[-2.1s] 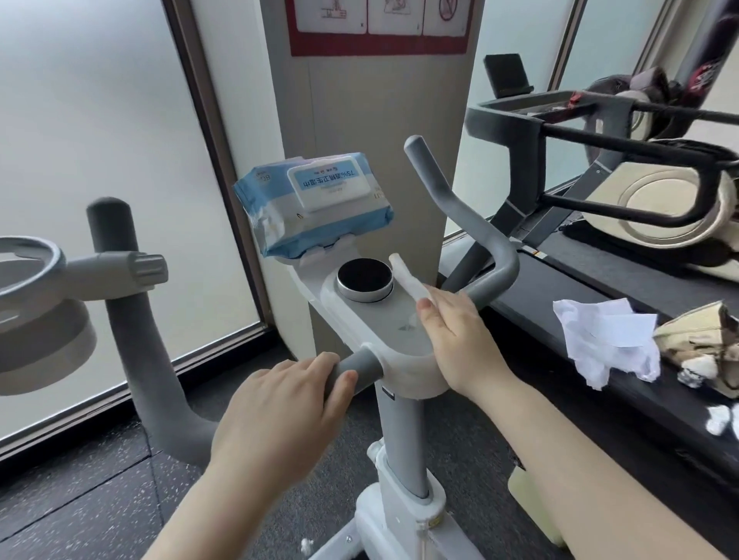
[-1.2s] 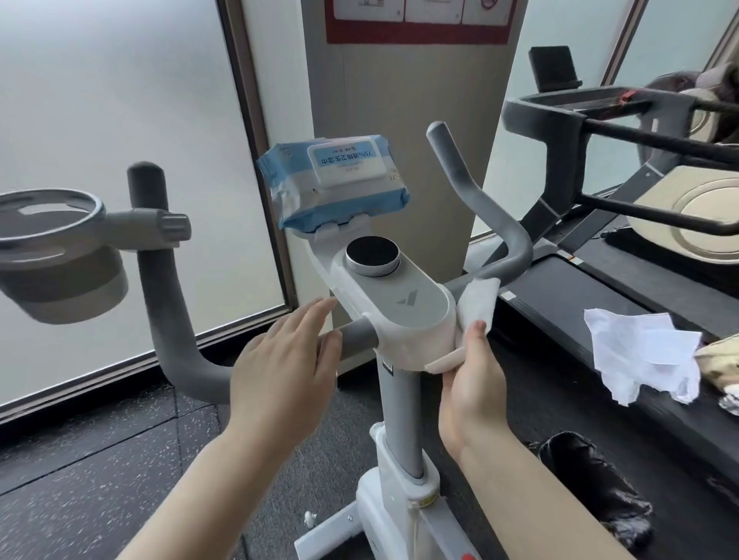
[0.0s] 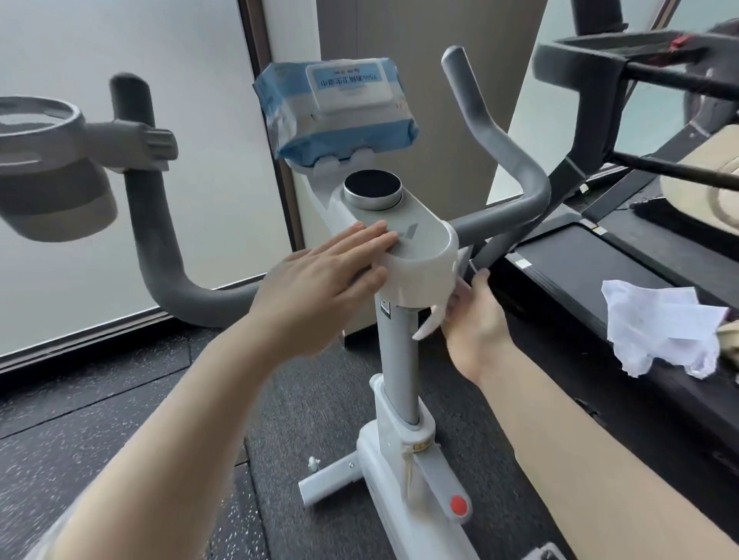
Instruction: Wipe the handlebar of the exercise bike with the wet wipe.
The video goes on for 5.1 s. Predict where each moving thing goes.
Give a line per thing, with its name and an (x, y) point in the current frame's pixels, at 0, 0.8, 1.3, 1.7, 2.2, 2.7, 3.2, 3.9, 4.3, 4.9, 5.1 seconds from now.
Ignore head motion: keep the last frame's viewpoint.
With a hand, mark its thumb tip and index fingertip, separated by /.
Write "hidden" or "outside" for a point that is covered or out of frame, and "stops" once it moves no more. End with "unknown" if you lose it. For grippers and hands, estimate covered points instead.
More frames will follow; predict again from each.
white wet wipe: (445, 298) (457, 272) (363, 315) (367, 315) (378, 330) (430, 177) (396, 231) (441, 245) (462, 435) (427, 448) (454, 444)
left hand: (385, 265)/(403, 225) (385, 262)/(405, 223) (309, 288)/(317, 252) (291, 291)/(311, 249) (286, 294)/(313, 241) (287, 292)/(312, 244) (287, 292)/(308, 247) (372, 288)/(399, 229) (394, 272)/(411, 222) (399, 284)/(412, 225) (399, 286)/(412, 224)
right hand: (474, 271)/(429, 266) (427, 304)/(404, 305) (386, 331)/(373, 307) (391, 339)/(369, 305) (391, 357)/(386, 331) (454, 236)/(452, 171) (407, 255)/(414, 235) (465, 270)/(456, 257) (471, 452)/(462, 447) (433, 531)/(433, 469) (463, 469)/(456, 450)

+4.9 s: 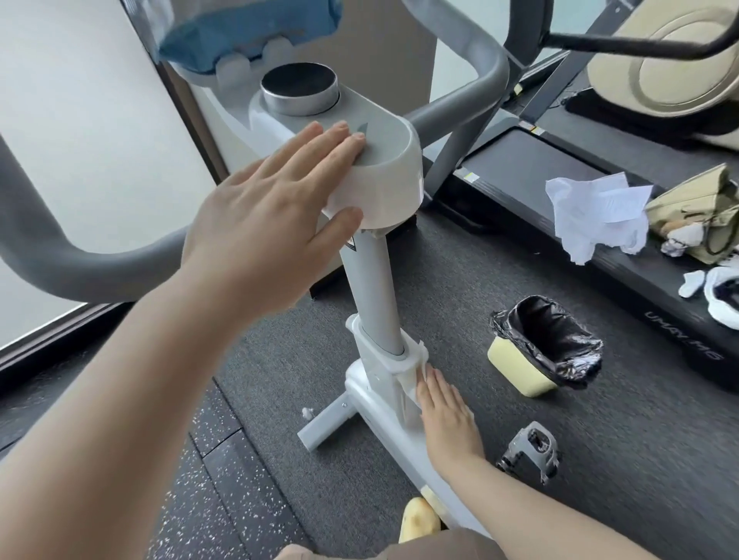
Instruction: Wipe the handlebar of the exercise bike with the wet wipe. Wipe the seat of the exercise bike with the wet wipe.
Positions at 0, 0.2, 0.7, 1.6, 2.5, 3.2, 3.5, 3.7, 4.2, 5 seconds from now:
white wet wipe: (416, 372) (442, 362) (398, 289) (284, 172) (0, 216) outside outside outside outside hidden
left hand: (362, 198)/(362, 118) (362, 198)/(362, 116) (356, 189)/(362, 105) (194, 212)/(196, 208) outside outside outside outside outside outside
right hand: (435, 442)/(425, 389) (456, 383)/(445, 367) (395, 260)/(367, 263) (260, 197)/(260, 175) outside/(45, 201) outside outside unknown

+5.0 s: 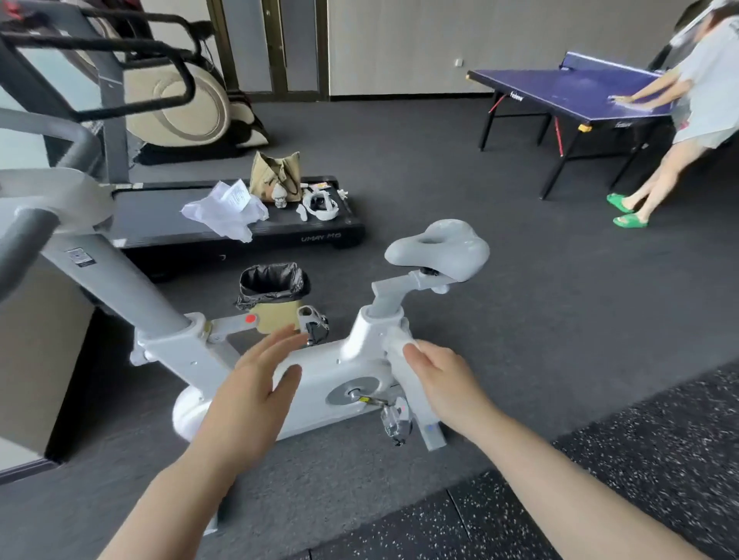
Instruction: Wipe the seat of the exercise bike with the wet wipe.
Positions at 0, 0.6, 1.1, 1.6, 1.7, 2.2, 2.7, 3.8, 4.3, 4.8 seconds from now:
white wet wipe: (406, 369) (480, 290) (503, 248) (470, 240) (470, 254) (464, 232) (436, 226) (445, 228) (437, 231) (440, 235)
left hand: (298, 361)/(313, 326) (415, 298)/(419, 289) (447, 248)/(448, 244) (491, 266)/(482, 259) (482, 273)/(473, 265) (457, 249)/(440, 243) (454, 235)/(436, 240) (454, 241)/(435, 242) (455, 243)/(440, 247) (472, 260)/(461, 265)
right hand: (408, 344)/(420, 374) (483, 269)/(479, 286) (503, 228)/(502, 247) (478, 250)/(460, 244) (482, 265)/(460, 258) (477, 240)/(456, 237) (448, 228)/(426, 224) (461, 231)/(447, 233) (451, 227)/(430, 236) (455, 226)/(430, 247)

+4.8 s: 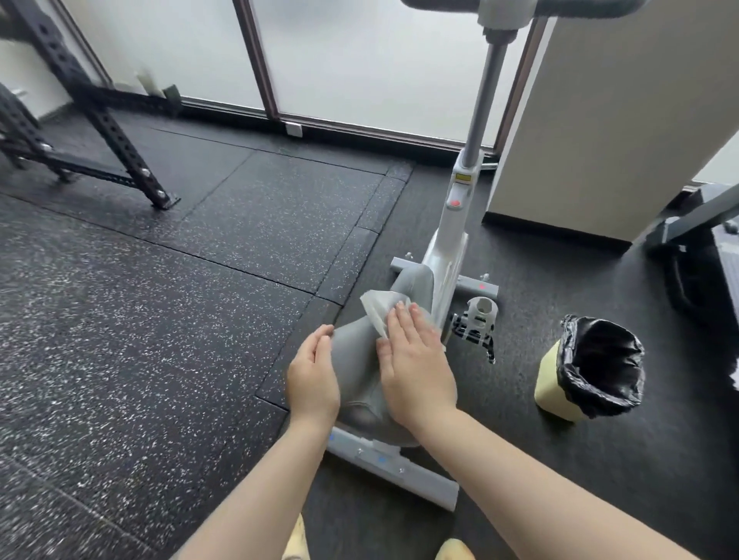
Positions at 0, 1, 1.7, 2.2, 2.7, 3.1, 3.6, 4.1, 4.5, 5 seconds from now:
white wet wipe: (388, 311) (386, 345) (437, 340) (387, 370) (396, 351) (419, 342) (449, 357) (415, 317) (391, 287) (422, 255)
left hand: (323, 338)/(333, 325) (335, 341)/(349, 323) (375, 345)/(397, 316) (361, 345)/(385, 319) (362, 340)/(380, 312) (380, 350)/(390, 308) (405, 347)/(398, 298) (410, 342)/(380, 298) (414, 351)/(388, 313) (401, 312)/(382, 295)
right hand: (384, 338)/(389, 303) (375, 379)/(385, 342) (406, 358)/(442, 339) (357, 413)/(385, 373) (352, 374)/(389, 352) (400, 377)/(434, 346) (439, 380)/(445, 350) (429, 341)/(422, 332) (393, 317)/(398, 283) (422, 267)/(423, 261)

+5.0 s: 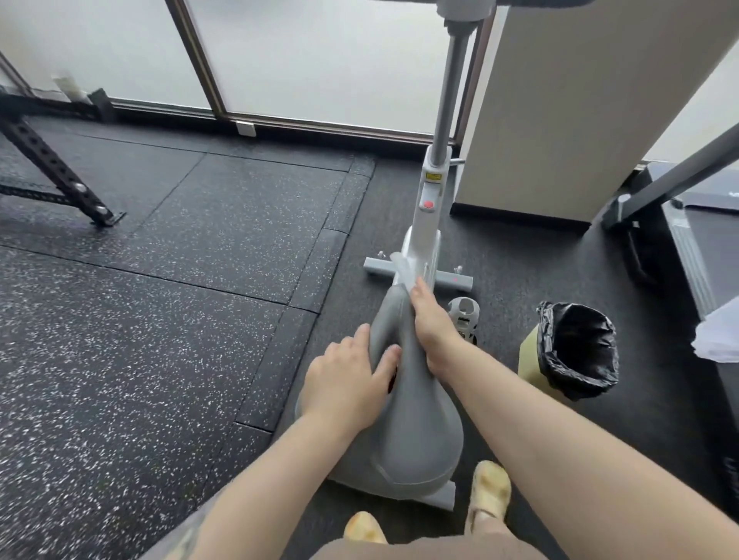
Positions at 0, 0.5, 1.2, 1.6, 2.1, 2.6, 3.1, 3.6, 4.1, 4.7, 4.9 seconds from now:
white wet wipe: (406, 272) (426, 318) (458, 391) (405, 434) (427, 414) (373, 407) (334, 433) (431, 460) (425, 490) (390, 499) (458, 477)
left hand: (393, 344)/(368, 323) (390, 323)/(376, 309) (373, 368)/(356, 338) (352, 450)/(345, 393) (321, 433)/(337, 406) (301, 419)/(329, 388) (313, 391)/(343, 376) (353, 415)/(369, 364) (358, 414)/(369, 381) (374, 427)/(363, 368) (405, 441)/(394, 382)
right hand: (408, 288)/(407, 278) (407, 315)/(415, 305) (459, 408)/(426, 408) (412, 478)/(407, 420) (409, 464)/(412, 406) (339, 452)/(354, 397) (310, 465)/(304, 405) (377, 464)/(430, 453) (463, 482)/(431, 438) (421, 476)/(387, 442) (465, 468)/(444, 436)

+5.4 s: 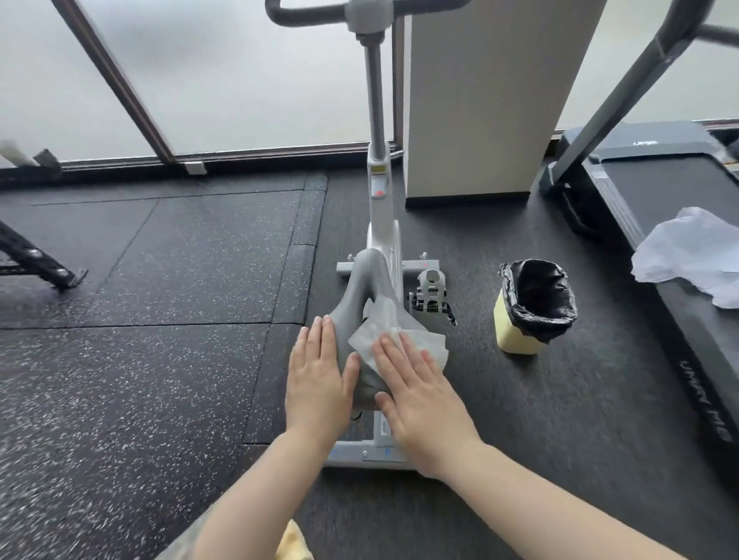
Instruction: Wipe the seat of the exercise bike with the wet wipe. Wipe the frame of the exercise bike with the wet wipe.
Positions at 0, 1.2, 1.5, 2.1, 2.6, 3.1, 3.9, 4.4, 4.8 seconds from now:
white wet wipe: (396, 339) (362, 337) (359, 302) (396, 270) (361, 283) (353, 298) (388, 272) (394, 282) (399, 289)
left hand: (356, 352)/(326, 317) (280, 316)/(303, 294) (270, 285)/(290, 267) (295, 245)/(311, 242) (256, 216)/(270, 218) (300, 235)/(317, 240) (338, 231)/(350, 239) (341, 210)/(352, 217) (341, 201)/(351, 206)
right hand: (379, 392)/(378, 344) (347, 374)/(345, 336) (326, 320)/(352, 297) (392, 288)/(395, 282) (334, 311)/(356, 285) (337, 289)/(368, 301) (361, 287)/(387, 268) (355, 301)/(358, 305) (371, 294)/(390, 300)

